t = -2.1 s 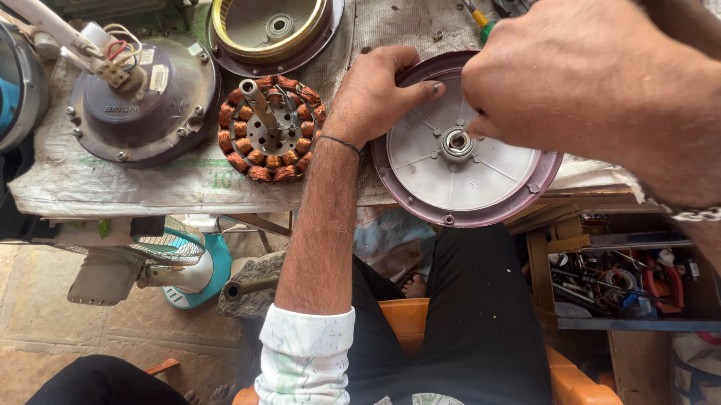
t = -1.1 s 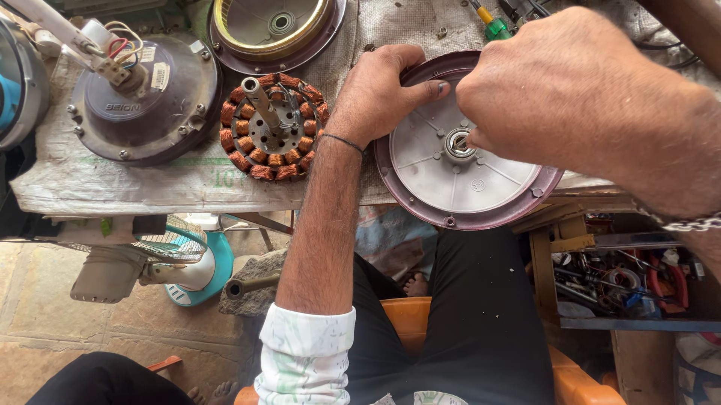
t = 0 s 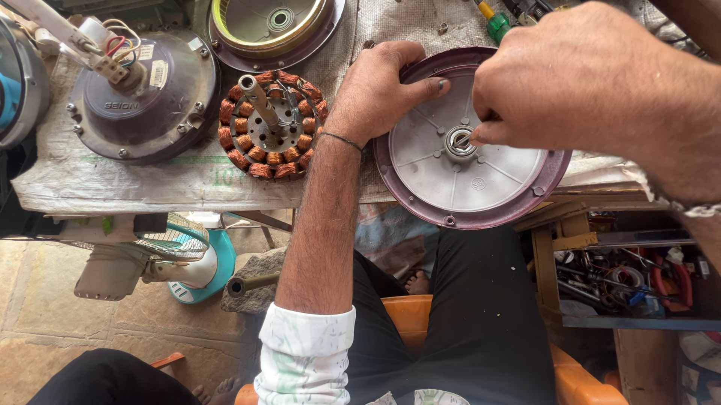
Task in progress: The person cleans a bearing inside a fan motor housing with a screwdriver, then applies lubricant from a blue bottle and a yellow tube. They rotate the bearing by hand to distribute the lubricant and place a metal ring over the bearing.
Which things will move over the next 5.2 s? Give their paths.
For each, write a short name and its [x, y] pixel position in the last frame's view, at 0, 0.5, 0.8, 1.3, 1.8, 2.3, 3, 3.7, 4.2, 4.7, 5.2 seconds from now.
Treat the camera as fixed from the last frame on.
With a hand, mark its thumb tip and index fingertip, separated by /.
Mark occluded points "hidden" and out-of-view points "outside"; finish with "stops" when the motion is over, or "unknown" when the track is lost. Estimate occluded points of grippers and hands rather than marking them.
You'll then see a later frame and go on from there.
purple fan motor cover with grey interior: [471, 138] [472, 140] [472, 139] [472, 144] [469, 146] [473, 141] [476, 142] [471, 132] stops
screwdriver with amber handle: [466, 138] [469, 140] [467, 139] [507, 114] [508, 132] hidden hidden [569, 20] [583, 41] stops
left hand: [445, 90]/[422, 78] [447, 92]/[421, 82] [448, 89]/[422, 78] [449, 94]/[423, 76] [446, 94]/[422, 77] [450, 88]/[424, 74] [447, 88]/[421, 75] [429, 78]/[424, 48] [420, 65]/[427, 40] [420, 65]/[434, 26] [410, 81]/[418, 42]
right hand: [487, 132]/[515, 115] [487, 140]/[525, 117] [488, 140]/[518, 122] [488, 143]/[504, 119] [479, 150]/[498, 131] [501, 69]/[530, 84] [511, 61]/[527, 71] [553, 33]/outside [549, 76]/[556, 35] [572, 89]/[573, 66] [516, 138]/[496, 119]

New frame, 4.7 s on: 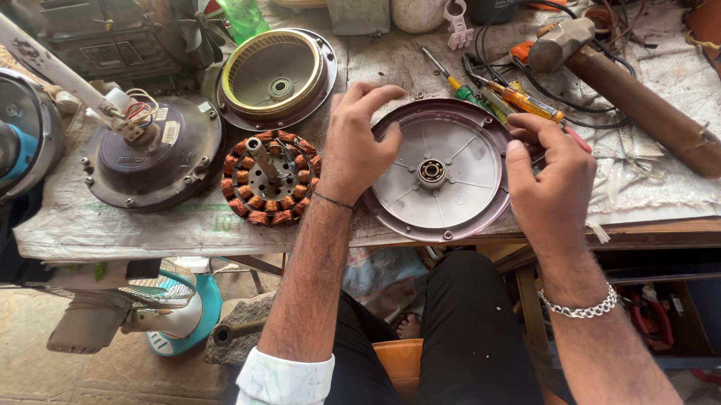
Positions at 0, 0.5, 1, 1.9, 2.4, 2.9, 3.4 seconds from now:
left hand: [390, 125]/[400, 95] [382, 138]/[387, 108] [372, 136]/[370, 111] [370, 142]/[371, 121] stops
right hand: [514, 144]/[512, 126] [473, 184]/[455, 168] [460, 204]/[431, 180] [451, 207]/[439, 187] [452, 200]/[435, 175] [452, 200]/[428, 174] [450, 201]/[429, 179]

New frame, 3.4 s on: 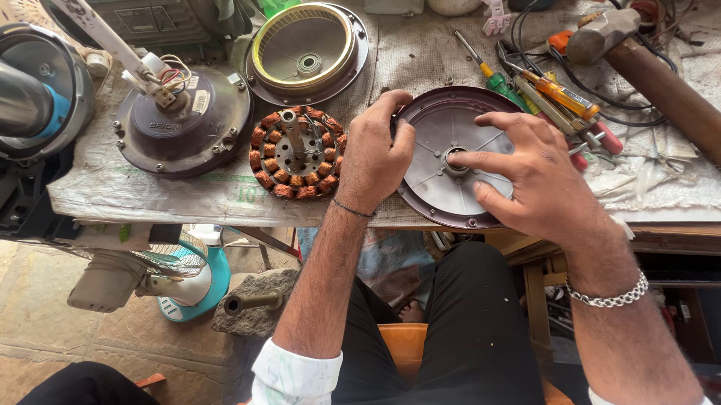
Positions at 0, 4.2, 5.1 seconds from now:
blue oil bottle: hidden [530, 20] [525, 95]
left hand: [402, 121]/[406, 97] [397, 124]/[403, 96] [397, 121]/[396, 82]
right hand: [477, 187]/[457, 163] [556, 31]/[562, 13] [543, 116]/[523, 94]

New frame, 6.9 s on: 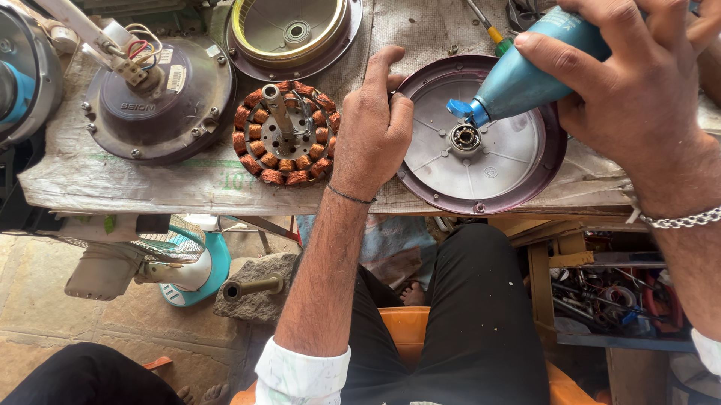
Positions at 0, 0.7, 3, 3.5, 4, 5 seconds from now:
purple fan motor cover with grey interior: [479, 135] [480, 134] [477, 132] [476, 131] [468, 130] [440, 97]
left hand: [398, 98]/[398, 51] [399, 95]/[399, 50] [396, 94]/[394, 48] [400, 91]/[400, 46] [400, 92]/[403, 62] [383, 66]/[377, 76]

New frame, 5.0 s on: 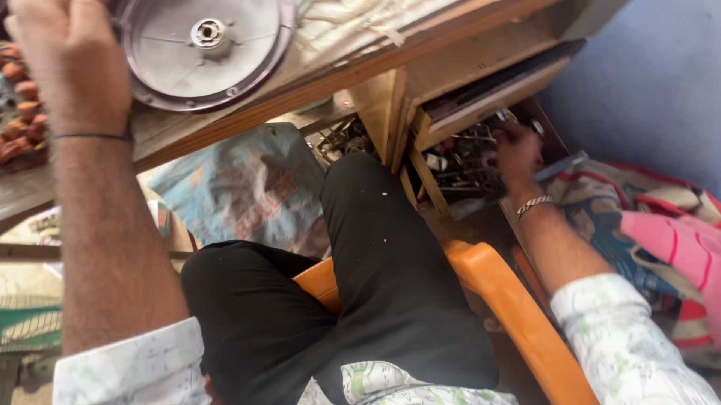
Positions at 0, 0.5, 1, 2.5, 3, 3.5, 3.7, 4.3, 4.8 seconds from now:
purple fan motor cover with grey interior: [205, 32] [219, 35] [208, 36] [100, 23] stops
left hand: [89, 11]/[94, 26] [101, 23]/[109, 22] [85, 11]/[98, 15] outside outside outside outside outside outside
right hand: [494, 131]/[500, 111] [504, 121]/[534, 102] [476, 137]/[495, 117] outside outside outside outside unknown

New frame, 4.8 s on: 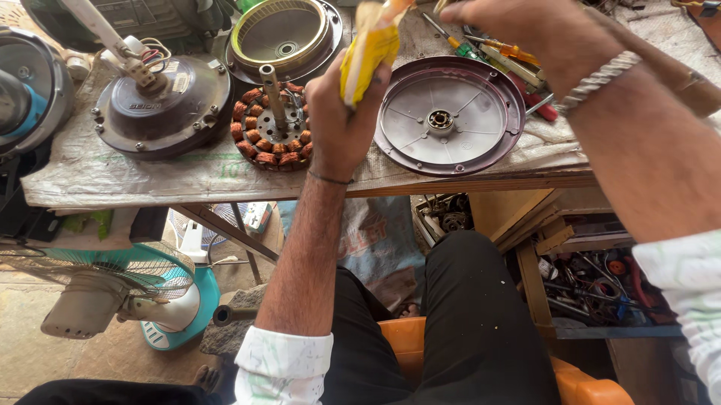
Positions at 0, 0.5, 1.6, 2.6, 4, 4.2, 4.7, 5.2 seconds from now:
yellow grease tube: [368, 54] [360, 66] [416, 74] [417, 74] [418, 68] [417, 51] [433, 4] [442, 46]
left hand: [389, 68]/[381, 59] [368, 95]/[341, 36] [439, 91]/[391, 85] [440, 85]/[398, 86] [439, 72]/[403, 78] [440, 53]/[406, 60] [429, 9]/[428, 5] [423, 50]/[403, 46]
right hand: [441, 19]/[446, 12] [458, 5]/outside [480, 107]/[470, 77] [489, 107]/[474, 74] [487, 115]/[476, 74] [500, 109]/[496, 72] [559, 85]/[578, 57] [551, 98]/[572, 74]

